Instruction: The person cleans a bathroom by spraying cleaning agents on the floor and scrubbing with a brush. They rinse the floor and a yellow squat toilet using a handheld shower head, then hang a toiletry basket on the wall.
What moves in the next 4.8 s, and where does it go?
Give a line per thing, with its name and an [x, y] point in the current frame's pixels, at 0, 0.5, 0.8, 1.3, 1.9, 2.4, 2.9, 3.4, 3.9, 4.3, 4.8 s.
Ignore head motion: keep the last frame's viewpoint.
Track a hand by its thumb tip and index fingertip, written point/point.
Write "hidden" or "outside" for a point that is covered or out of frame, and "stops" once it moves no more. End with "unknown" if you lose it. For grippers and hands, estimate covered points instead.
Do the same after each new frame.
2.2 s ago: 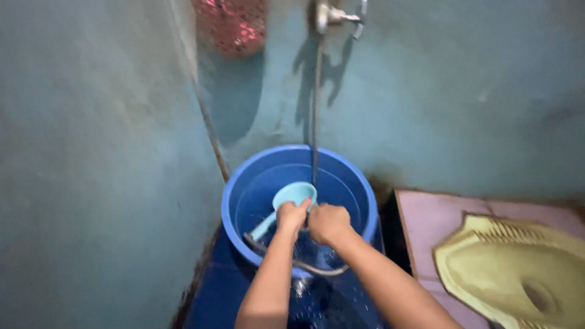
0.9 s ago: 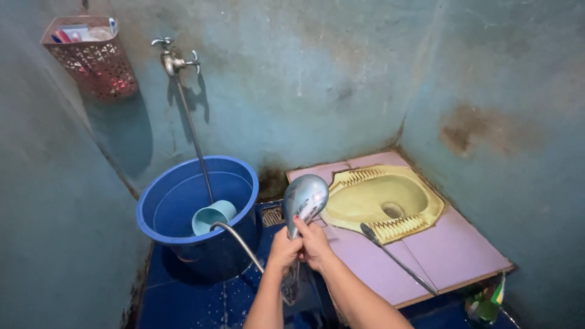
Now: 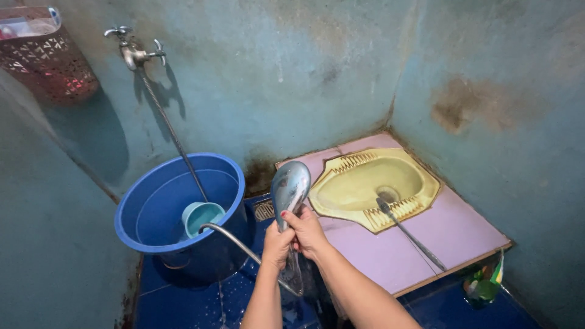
chrome handheld shower head: [290, 192] [288, 191] [288, 192] [312, 197] [343, 195] [366, 190] [393, 200] [390, 205] [381, 202] [355, 205] [299, 178]
long-handled scrub brush: [410, 236] [410, 236] [410, 236] [409, 222] [398, 246] [419, 241] [396, 268] [416, 256] [417, 264] [376, 275] [338, 245]
left hand: [294, 229]/[292, 228] [297, 226]/[294, 221] [298, 226]/[292, 223] [302, 231]/[294, 215] [330, 227]/[324, 210] [350, 223]/[341, 206] [370, 227]/[366, 211] [367, 230]/[362, 214] [357, 231]/[354, 216] [335, 231]/[331, 219] [297, 216]/[285, 203]
right hand: [281, 209]/[285, 204] [282, 210]/[293, 203] [281, 212]/[292, 200] [424, 254]/[421, 244] [421, 276]/[412, 259] [430, 274]/[425, 260] [440, 305]/[418, 278] [449, 288]/[435, 266] [448, 305]/[426, 277] [417, 306]/[390, 284] [368, 272]/[352, 253]

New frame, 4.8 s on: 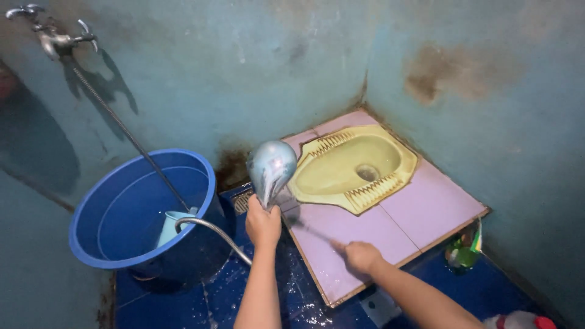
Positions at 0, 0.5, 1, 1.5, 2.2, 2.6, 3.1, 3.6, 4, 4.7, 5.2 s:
chrome handheld shower head: [271, 169] [245, 166] [261, 161] [284, 158] [308, 138] [334, 120] [328, 113] [324, 113] [325, 117] [322, 117] [320, 120]
long-handled scrub brush: [318, 235] [297, 212] [302, 200] [306, 179] [363, 136] [382, 133] [365, 126] [380, 119] [378, 117] [374, 115] [372, 118]
left hand: [274, 209]/[259, 197] [260, 201]/[240, 196] [270, 196]/[252, 188] [282, 191]/[266, 177] [297, 170]/[293, 158] [317, 150]/[313, 140] [314, 145]/[310, 139] [312, 145]/[306, 136] [311, 149]/[307, 141] stops
right hand: [351, 257]/[334, 239] [331, 231]/[312, 216] [327, 219]/[312, 205] [314, 191]/[315, 189] [367, 158]/[368, 152] [382, 156]/[384, 158] [378, 149]/[376, 143] [391, 134]/[390, 141] [385, 129]/[388, 137] [386, 125]/[388, 131] [378, 133]/[377, 137]

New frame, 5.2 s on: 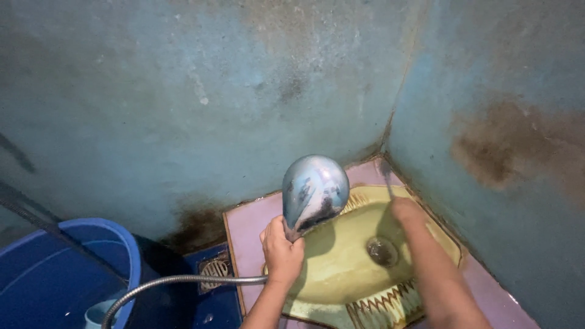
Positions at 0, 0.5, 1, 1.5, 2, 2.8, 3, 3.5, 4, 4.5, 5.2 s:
chrome handheld shower head: [314, 193] [255, 204] [281, 241] [335, 274] [394, 289] [361, 259] [364, 259] [376, 275] [379, 287] [410, 311] [331, 310]
long-handled scrub brush: [388, 185] [299, 222] [304, 282] outside [478, 304] [455, 296] [466, 281] [460, 277] outside [461, 316] outside
left hand: [294, 240]/[288, 225] [259, 254]/[247, 244] [272, 294]/[258, 273] outside/[298, 316] outside/[346, 317] [335, 317]/[328, 297] [335, 317]/[329, 295] [337, 326]/[337, 299] outside/[338, 315] outside outside
right hand: [395, 201]/[394, 203] [308, 245]/[306, 238] [323, 307]/[308, 285] outside outside outside/[471, 312] outside/[468, 300] [481, 312]/[474, 308] outside outside outside

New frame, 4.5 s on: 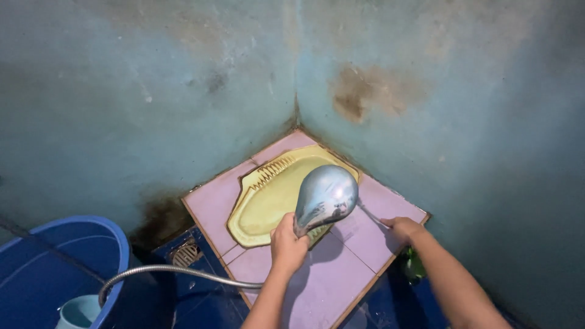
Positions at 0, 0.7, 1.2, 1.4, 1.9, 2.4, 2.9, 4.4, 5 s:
chrome handheld shower head: [325, 197] [282, 218] [228, 239] [220, 245] [228, 243] [244, 235] [296, 234] [306, 232] [331, 245]
long-handled scrub brush: [371, 215] [364, 239] [281, 294] [279, 275] [284, 265] [310, 261] [357, 260] [317, 300] [377, 299]
left hand: [303, 239]/[300, 225] [260, 258]/[256, 243] [204, 283]/[203, 270] [197, 289]/[195, 279] [202, 286]/[202, 274] [223, 276]/[223, 264] [267, 271]/[266, 257] [274, 271]/[278, 256] [292, 281]/[295, 267]
right hand: [393, 232]/[383, 222] [379, 272]/[367, 256] [321, 306]/[302, 290] [306, 299]/[291, 284] [306, 291]/[295, 275] [341, 289]/[320, 264] [393, 290]/[366, 269] [371, 325]/[340, 305] outside/[399, 307]

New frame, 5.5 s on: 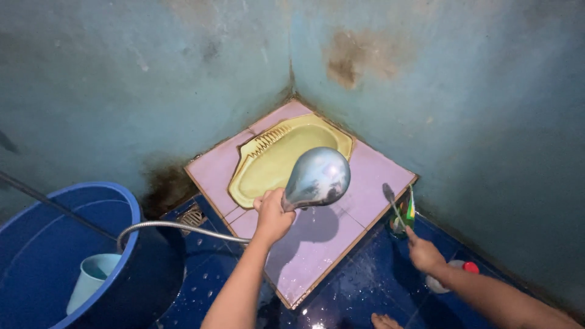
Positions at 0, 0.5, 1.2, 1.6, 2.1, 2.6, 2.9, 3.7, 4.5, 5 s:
chrome handheld shower head: [317, 179] [294, 172] [239, 208] [245, 229] [257, 268] [240, 277] [242, 288] [195, 293] [224, 282] [132, 326]
long-handled scrub brush: [399, 213] [379, 183] [288, 242] [307, 255] [303, 300] [319, 295] [336, 277] [281, 260] [304, 240] [249, 290]
left hand: [289, 215]/[290, 202] [275, 211]/[271, 198] [216, 245]/[215, 233] [218, 274]/[224, 263] [221, 316]/[229, 302] [227, 323]/[221, 311] [228, 327]/[226, 314] outside/[191, 317] [207, 324]/[200, 306] outside
right hand: [410, 246]/[403, 227] [384, 212]/[383, 197] [324, 262]/[310, 249] [333, 290]/[314, 266] [338, 324]/[317, 301] outside/[335, 302] [367, 320]/[343, 285] [310, 289]/[295, 267] [316, 261]/[317, 257] [282, 317]/[272, 303]

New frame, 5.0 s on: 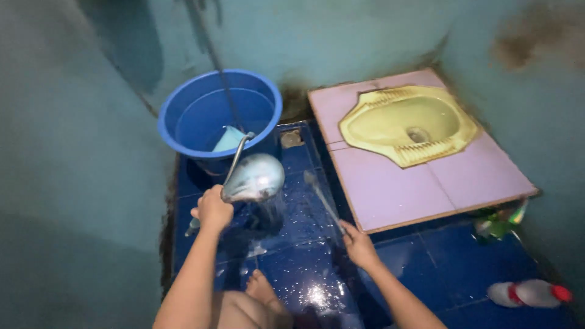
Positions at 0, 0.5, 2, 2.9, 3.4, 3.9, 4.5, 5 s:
chrome handheld shower head: [254, 180] [231, 170] [253, 168] [256, 161] [257, 159] [253, 155] [251, 146] [253, 159]
long-handled scrub brush: [327, 206] [287, 249] [327, 213] [318, 178] [320, 181] [316, 182] [312, 167] [305, 145]
left hand: [223, 204]/[226, 194] [220, 196]/[215, 192] [235, 196]/[231, 187] [244, 189]/[236, 181] [246, 186]/[238, 177] [248, 178]/[237, 175] [255, 163]/[243, 172] [256, 186]/[238, 179]
right hand: [345, 236]/[340, 224] [317, 266]/[308, 262] [329, 238]/[326, 223] [322, 185]/[320, 184] [324, 190]/[323, 190] [319, 192]/[319, 193] [315, 179]/[316, 175] [309, 154]/[309, 151]

